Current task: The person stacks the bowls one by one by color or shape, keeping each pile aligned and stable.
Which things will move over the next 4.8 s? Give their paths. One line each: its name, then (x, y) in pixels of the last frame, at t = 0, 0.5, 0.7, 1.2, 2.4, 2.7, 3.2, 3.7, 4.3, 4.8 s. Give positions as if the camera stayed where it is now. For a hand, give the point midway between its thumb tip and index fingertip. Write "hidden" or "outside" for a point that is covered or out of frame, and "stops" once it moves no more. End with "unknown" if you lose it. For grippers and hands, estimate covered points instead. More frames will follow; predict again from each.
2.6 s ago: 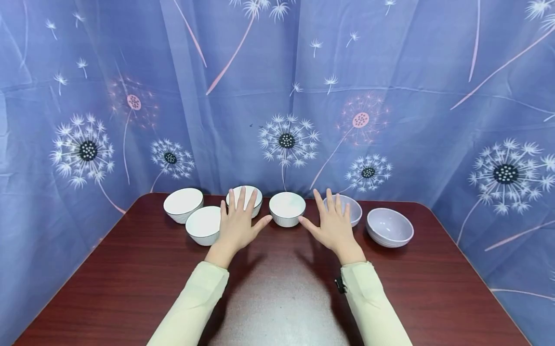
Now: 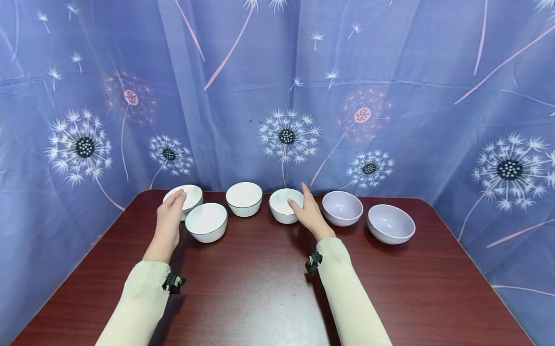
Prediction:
white bowl with dark rim: (285, 206) (285, 206) (285, 206) (285, 206) (287, 205) (287, 205) (284, 205) (280, 205) (274, 211) (265, 217)
left hand: (185, 191) (185, 201) (187, 205) (191, 217) stops
right hand: (299, 191) (300, 194) (302, 196) (301, 199) (305, 200) (304, 200) (303, 198) (299, 199) (292, 203) (284, 207)

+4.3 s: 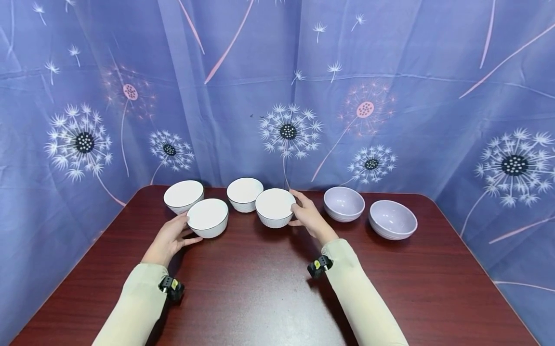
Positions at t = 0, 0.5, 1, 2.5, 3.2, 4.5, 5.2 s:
white bowl with dark rim: (275, 208) (266, 213) (256, 224) (242, 243) stops
right hand: (294, 199) (285, 204) (275, 212) (260, 228) (260, 232) stops

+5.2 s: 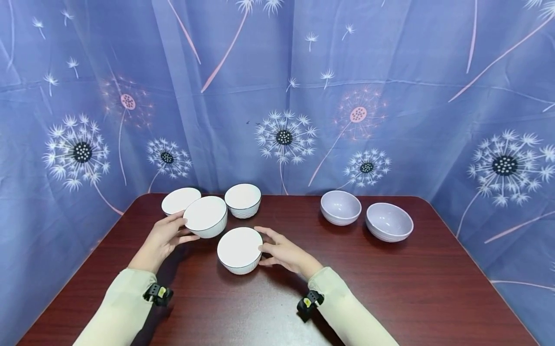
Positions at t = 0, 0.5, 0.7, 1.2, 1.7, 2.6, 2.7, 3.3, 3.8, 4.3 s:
white bowl with dark rim: (240, 250) (240, 250) (240, 251) (241, 255) (241, 260) (241, 266) stops
white bowl with dark rim: (206, 216) (210, 215) (214, 215) (223, 221) (229, 229) (237, 237) (238, 237) (240, 240) stops
left hand: (189, 216) (195, 212) (199, 213) (209, 217) (214, 223) (221, 228) (222, 228) (224, 230) (224, 231) (223, 234)

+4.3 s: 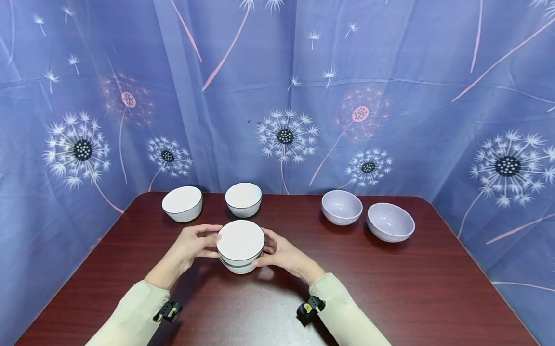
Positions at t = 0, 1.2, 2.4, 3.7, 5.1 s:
right hand: (258, 244) (259, 244) (263, 241) (266, 209) (261, 194)

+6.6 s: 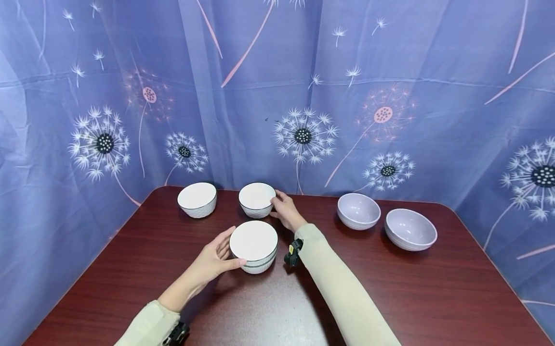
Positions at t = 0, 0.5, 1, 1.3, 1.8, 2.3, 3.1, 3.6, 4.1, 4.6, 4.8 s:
white bowl with dark rim: (258, 200) (257, 201) (258, 202) (260, 198) (264, 195) (266, 197) (268, 200) (262, 208) (255, 220) (250, 229) (248, 232)
right hand: (276, 195) (276, 196) (277, 195) (279, 193) (285, 189) (288, 192) (290, 195) (284, 201) (278, 210) (273, 217) (271, 219)

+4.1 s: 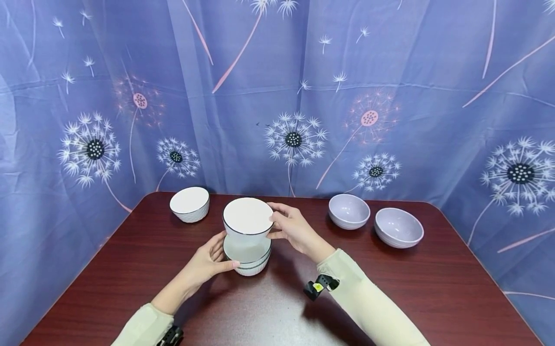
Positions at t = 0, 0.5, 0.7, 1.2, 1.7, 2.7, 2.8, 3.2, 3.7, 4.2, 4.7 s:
white bowl with dark rim: (248, 222) (243, 231) (242, 234) (243, 236) (243, 237) (246, 238) stops
left hand: (234, 246) (235, 245) (236, 246) (236, 246) (236, 246) (236, 247) (236, 248) (234, 247) (227, 245) (206, 219) (176, 204)
right hand: (270, 212) (266, 219) (264, 221) (265, 222) (265, 222) (266, 226) (266, 227) (269, 227) (266, 225) (263, 231) (261, 233)

